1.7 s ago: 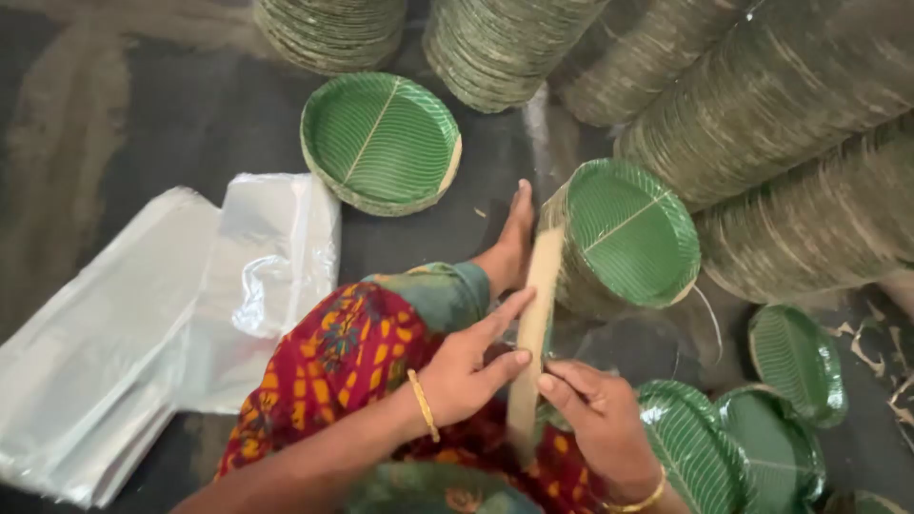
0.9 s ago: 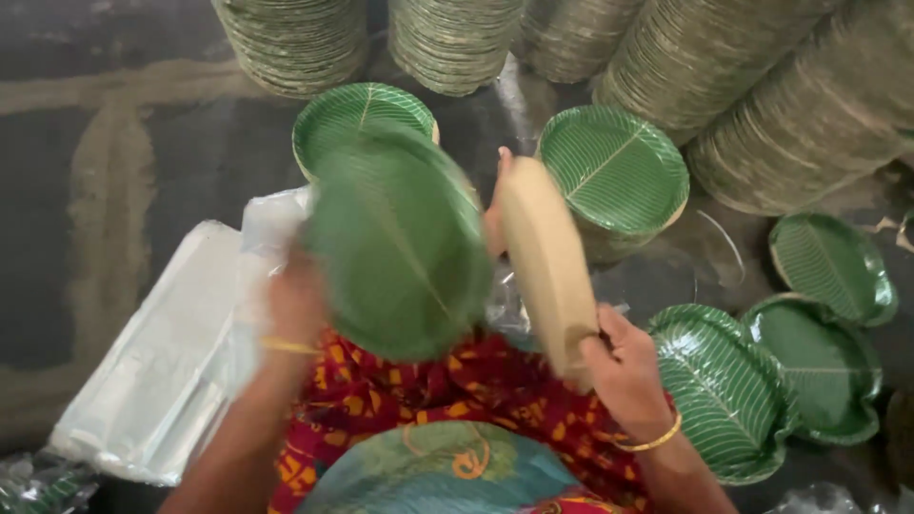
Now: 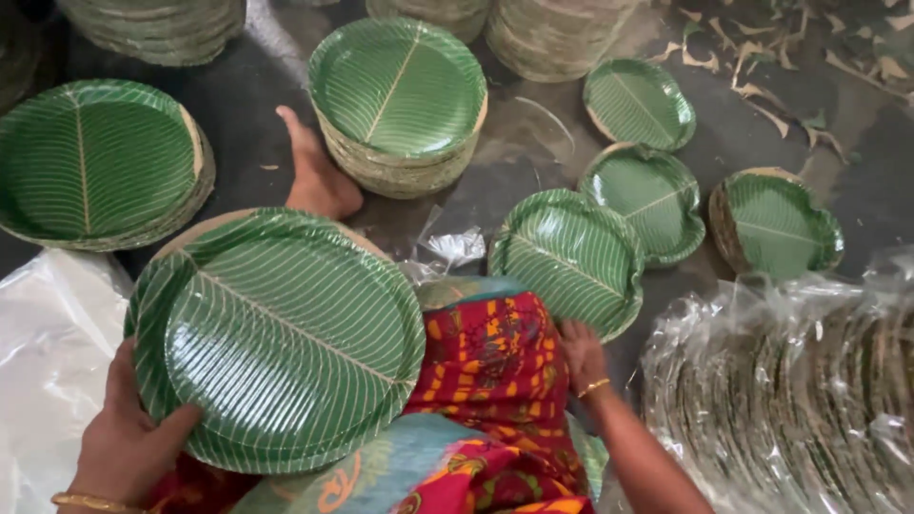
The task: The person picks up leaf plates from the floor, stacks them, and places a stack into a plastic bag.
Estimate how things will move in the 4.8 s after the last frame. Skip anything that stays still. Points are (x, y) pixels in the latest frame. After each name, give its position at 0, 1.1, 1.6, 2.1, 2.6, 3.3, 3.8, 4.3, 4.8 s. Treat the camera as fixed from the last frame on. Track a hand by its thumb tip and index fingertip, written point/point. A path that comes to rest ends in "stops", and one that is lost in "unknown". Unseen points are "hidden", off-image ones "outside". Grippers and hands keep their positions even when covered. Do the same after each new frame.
bundle of green leaf plates: (277, 340) (301, 381) (312, 367) (313, 333) (411, 299) (532, 311) (538, 315) (455, 281) (307, 285)
stack of apple-shaped leaf plates: (567, 266) (389, 319) (405, 294) (528, 250) (602, 224) stops
left hand: (194, 412)/(127, 351) (311, 390)/(280, 327) (318, 407)/(276, 319) (222, 369)/(190, 351) (299, 326)/(292, 266) (463, 328)/(452, 303) (475, 326)/(469, 317) (383, 298)/(381, 295) (259, 325)/(257, 308)
right hand: (557, 348)/(551, 325) (390, 405)/(369, 367) (430, 365)/(423, 325) unknown

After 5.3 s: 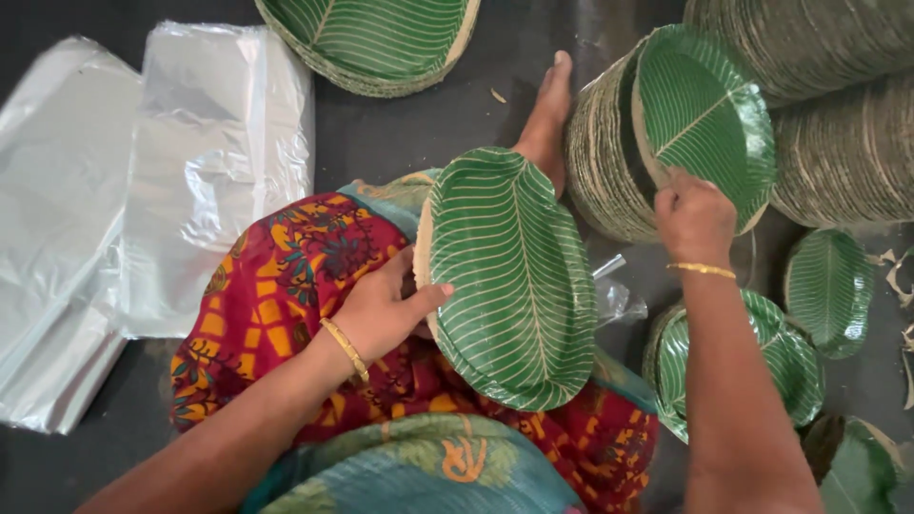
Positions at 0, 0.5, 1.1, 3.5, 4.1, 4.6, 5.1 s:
bundle of green leaf plates: (507, 280) (545, 286) (489, 269) outside outside outside outside
clear plastic bag: (614, 294) (614, 294) (614, 294) (614, 294) (593, 330) (569, 275) (496, 301)
left hand: (445, 286)/(442, 255) (452, 291)/(442, 243) (439, 284)/(434, 237) (647, 432)/(626, 398) (525, 286)/(527, 257) (474, 183)/(483, 174) (395, 238)/(405, 205)
right hand: (663, 190)/(666, 186) (539, 289)/(533, 276) (656, 193)/(657, 181) (611, 477)/(622, 458) outside/(628, 504) (622, 511)/(636, 493) (721, 491)/(755, 479)

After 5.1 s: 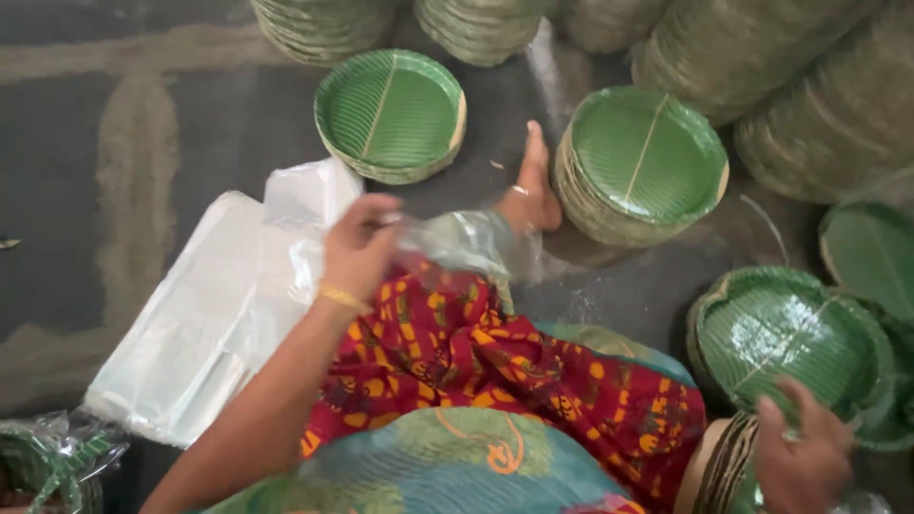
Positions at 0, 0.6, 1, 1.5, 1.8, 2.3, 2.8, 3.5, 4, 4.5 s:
bundle of green leaf plates: (731, 468) (731, 468) (731, 468) (731, 468) (731, 468) (731, 468) (731, 468) (731, 468) (782, 463) (736, 460)
clear plastic bag: (457, 243) (599, 330) (625, 371) (611, 407) (602, 390) (571, 297) (555, 312) (627, 289) (614, 327) (648, 335)
left hand: (398, 234)/(399, 209) (537, 322)/(565, 293) (572, 334)/(592, 317) (589, 355)/(590, 347) (575, 337)/(568, 334) (513, 162)/(501, 172) (496, 248)/(515, 226) (584, 319)/(586, 298) (582, 410)/(626, 381) (578, 437)/(603, 437)
right hand: (752, 403)/(781, 383) (637, 340)/(637, 326) (677, 367)/(679, 351) (629, 367)/(628, 357) (636, 345)/(648, 330) (563, 405)/(564, 398) (644, 267)/(642, 262) (706, 435)/(756, 387) (632, 323)/(643, 300) (755, 308)/(754, 316)

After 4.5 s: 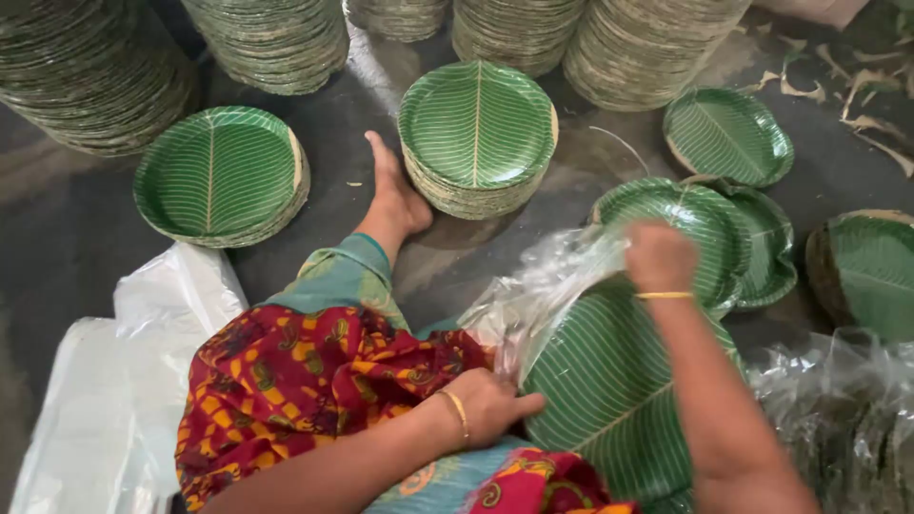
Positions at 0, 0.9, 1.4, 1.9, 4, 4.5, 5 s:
bundle of green leaf plates: (626, 385) (391, 371) (335, 465) outside hidden hidden hidden
short stack of round leaf plates: (221, 176) (221, 176) (221, 176) (221, 176) (221, 176) (203, 167) (327, 82)
clear plastic bag: (540, 297) (430, 376) (383, 387) outside hidden hidden hidden
left hand: (514, 416)/(535, 407) (258, 432)/(262, 386) (264, 438)/(278, 427) (358, 314)/(364, 312) (276, 209)/(267, 225) (267, 216)/(254, 242) (341, 169)/(325, 163)
right hand: (631, 234)/(635, 241) (642, 390)/(645, 376) (494, 460)/(509, 414) outside unknown

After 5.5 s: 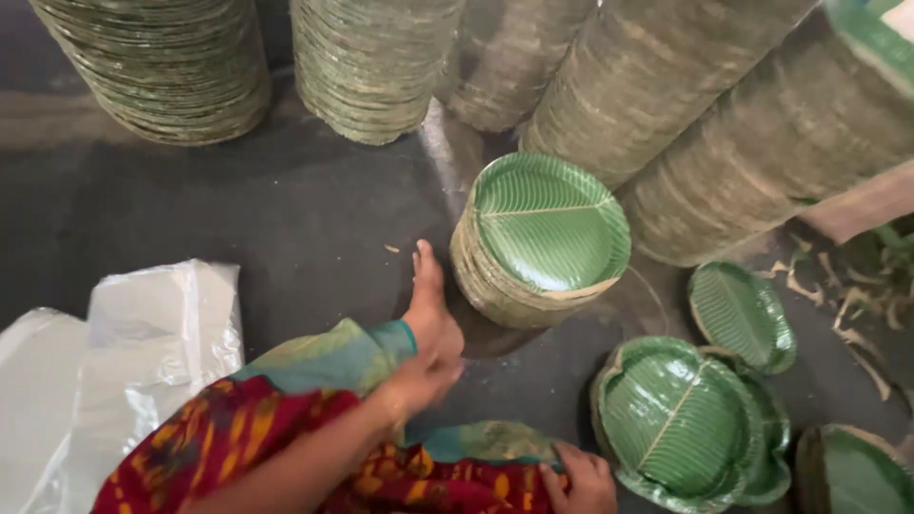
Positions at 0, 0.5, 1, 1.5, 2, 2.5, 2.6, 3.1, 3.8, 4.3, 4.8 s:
stack of apple-shaped leaf plates: (680, 423) (680, 423) (680, 423) (680, 423) (680, 423) (680, 423) (677, 412) (657, 401) (523, 446) (694, 389) (749, 443)
bundle of green leaf plates: hidden (556, 215) (492, 317) (451, 425) (343, 428) (309, 410) (309, 410) (393, 415) (465, 459) (466, 430) (574, 476)
left hand: (459, 369)/(456, 363) (388, 392)/(390, 394) (393, 406)/(384, 350) (421, 509)/(408, 423) outside (63, 421)/(38, 393) (79, 423)/(57, 395) (341, 464)/(339, 385) outside/(475, 480) (369, 474)/(351, 434) (488, 506)/(486, 466)
right hand: (547, 468)/(559, 444) (502, 277)/(509, 265) (444, 407)/(442, 386) (425, 506)/(412, 467) outside (613, 452)/(619, 451) (609, 449)/(614, 442) (680, 442)/(691, 448) outside (783, 503)/(768, 496) (549, 500)/(571, 449)

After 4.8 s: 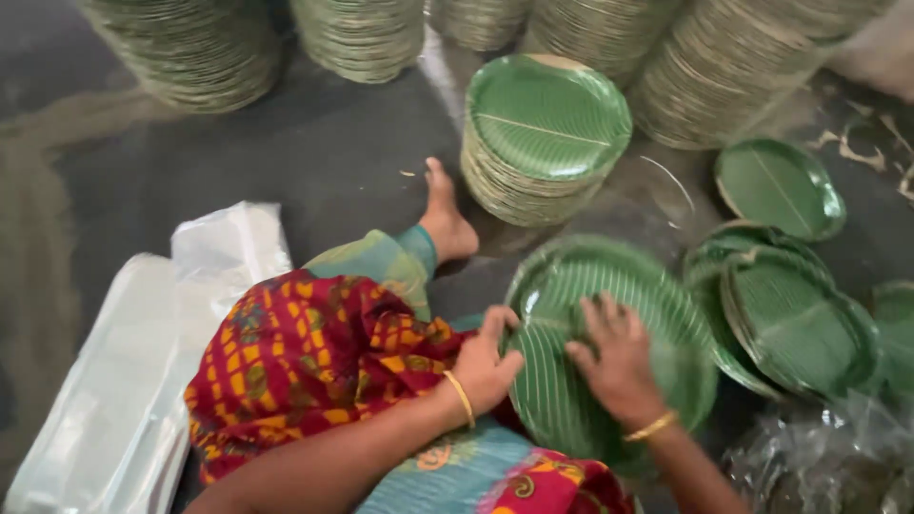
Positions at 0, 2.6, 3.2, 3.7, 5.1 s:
bundle of green leaf plates: (607, 350) (554, 279) (466, 278) (460, 275) (477, 264)
left hand: (510, 349)/(505, 319) (441, 292)/(449, 267) (365, 272)/(365, 247) (358, 267)/(353, 240) (362, 277)/(346, 239)
right hand: (570, 349)/(585, 303) (601, 307)/(594, 290) (546, 202)/(551, 195) (526, 161)/(531, 155) (433, 280)/(432, 282)

